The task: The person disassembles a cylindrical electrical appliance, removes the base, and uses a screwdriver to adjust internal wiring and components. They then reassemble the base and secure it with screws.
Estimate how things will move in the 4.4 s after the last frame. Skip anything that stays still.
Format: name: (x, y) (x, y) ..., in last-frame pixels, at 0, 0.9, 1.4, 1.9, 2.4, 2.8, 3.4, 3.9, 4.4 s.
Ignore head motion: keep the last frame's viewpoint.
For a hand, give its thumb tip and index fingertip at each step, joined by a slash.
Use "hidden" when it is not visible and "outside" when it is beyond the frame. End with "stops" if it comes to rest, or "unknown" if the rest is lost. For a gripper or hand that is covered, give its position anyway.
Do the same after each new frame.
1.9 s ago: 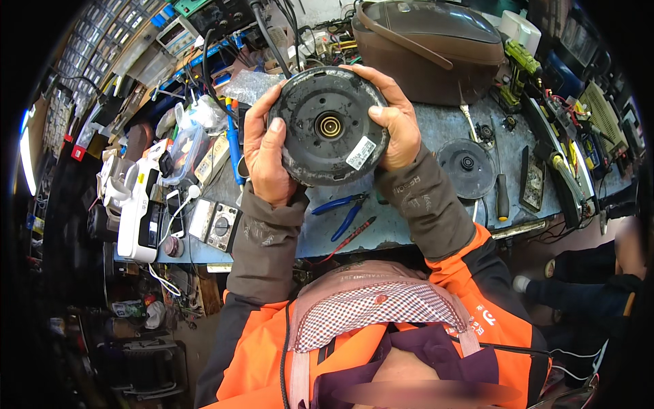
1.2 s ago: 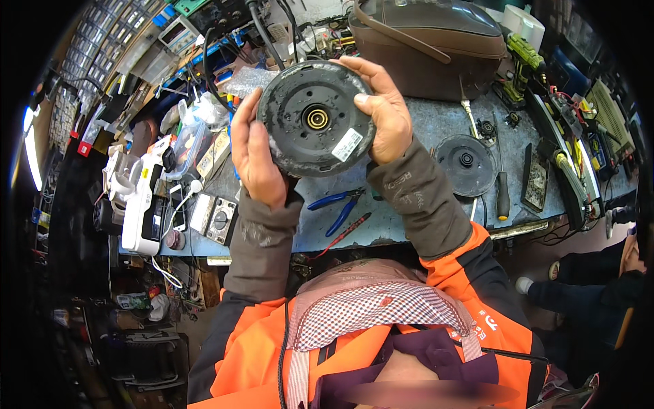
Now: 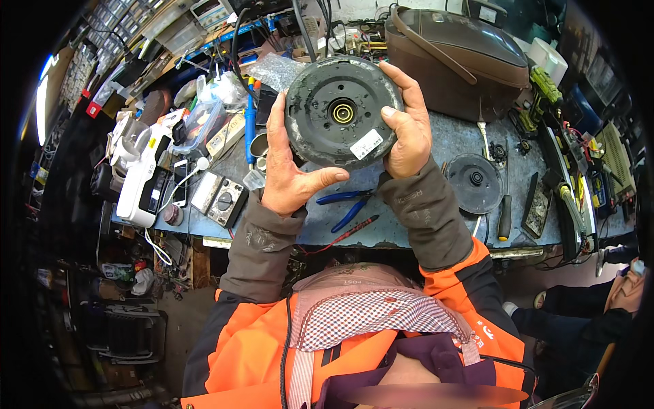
dark cylindrical electric kettle: (342, 112) (341, 118) (342, 120) (341, 120) (342, 120) (344, 122) (341, 126) (343, 123) (342, 121)
left hand: (349, 180)/(280, 96) (309, 137)/(280, 99) (304, 134)/(284, 98) (303, 132)/(287, 93) (310, 130)/(299, 91) (319, 129)/(308, 93) (321, 135)/(307, 95) (319, 128)/(311, 93) (317, 127)/(309, 93)
right hand: (387, 113)/(377, 66) (387, 108)/(372, 71) (390, 115)/(376, 75) (390, 117)/(379, 77) (389, 116)/(380, 77) (367, 117)/(374, 74) (351, 115)/(368, 70) (359, 117)/(369, 68) (358, 112)/(370, 66)

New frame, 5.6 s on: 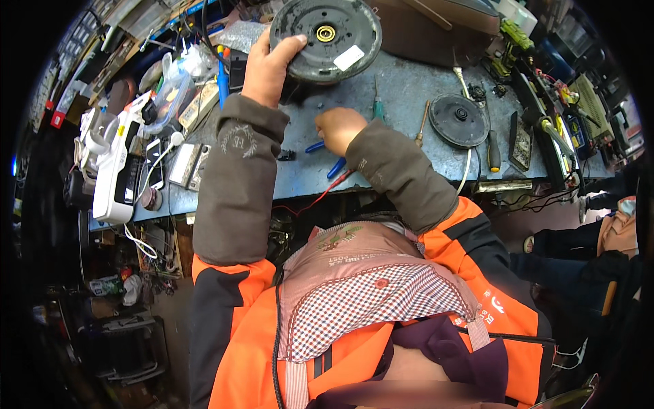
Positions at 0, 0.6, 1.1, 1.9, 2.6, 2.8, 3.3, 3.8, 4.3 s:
dark cylindrical electric kettle: (326, 37) (340, 57) (341, 61) (341, 48) (338, 53) (345, 58) (347, 61) (351, 66) (353, 80)
green-handled screwdriver: (378, 104) (378, 104) (378, 104) (378, 104) (478, 73) (443, 86) (428, 87) (435, 86) (440, 118)
small screw: hidden (358, 44) (344, 39) (341, 26) (338, 33) (345, 38) hidden hidden hidden
left hand: (299, 38)/(303, 29) (318, 65)/(304, 36) (324, 68)/(297, 34) (320, 51)/(318, 33) (314, 61)/(300, 35) (323, 66)/(303, 33) (329, 69)/(301, 34) (333, 76)/(305, 37) (355, 101)/(325, 58)
right hand: (327, 134)/(321, 130) (365, 49)/(359, 40) (349, 39)/(349, 35) (392, 95)/(393, 86) (481, 116)/(497, 101) (463, 122)/(485, 108) (449, 118)/(469, 105) (460, 110)/(474, 98) (461, 148)/(473, 121)

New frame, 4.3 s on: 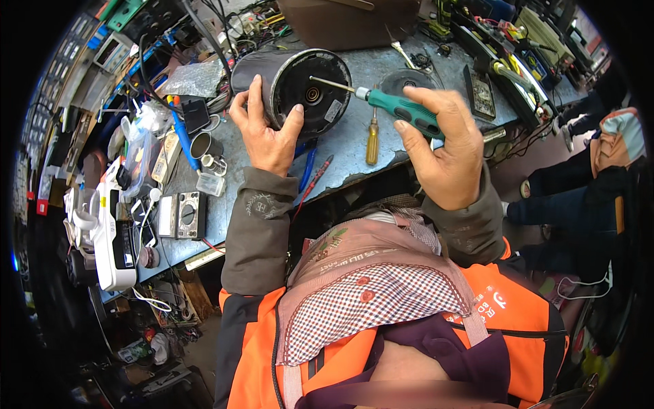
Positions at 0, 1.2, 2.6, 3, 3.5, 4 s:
green-handled screwdriver: (376, 98) (397, 126) (390, 121) (391, 118) (391, 117) (396, 121)
left hand: (299, 109)/(259, 78) (315, 131)/(282, 95) (312, 131)/(277, 94) (309, 128)/(277, 93) stops
right hand: (407, 120)/(410, 90) (414, 154)/(427, 128) (405, 152)/(415, 127) (410, 143)/(412, 121) (410, 138)/(410, 114) (424, 127)/(403, 131)

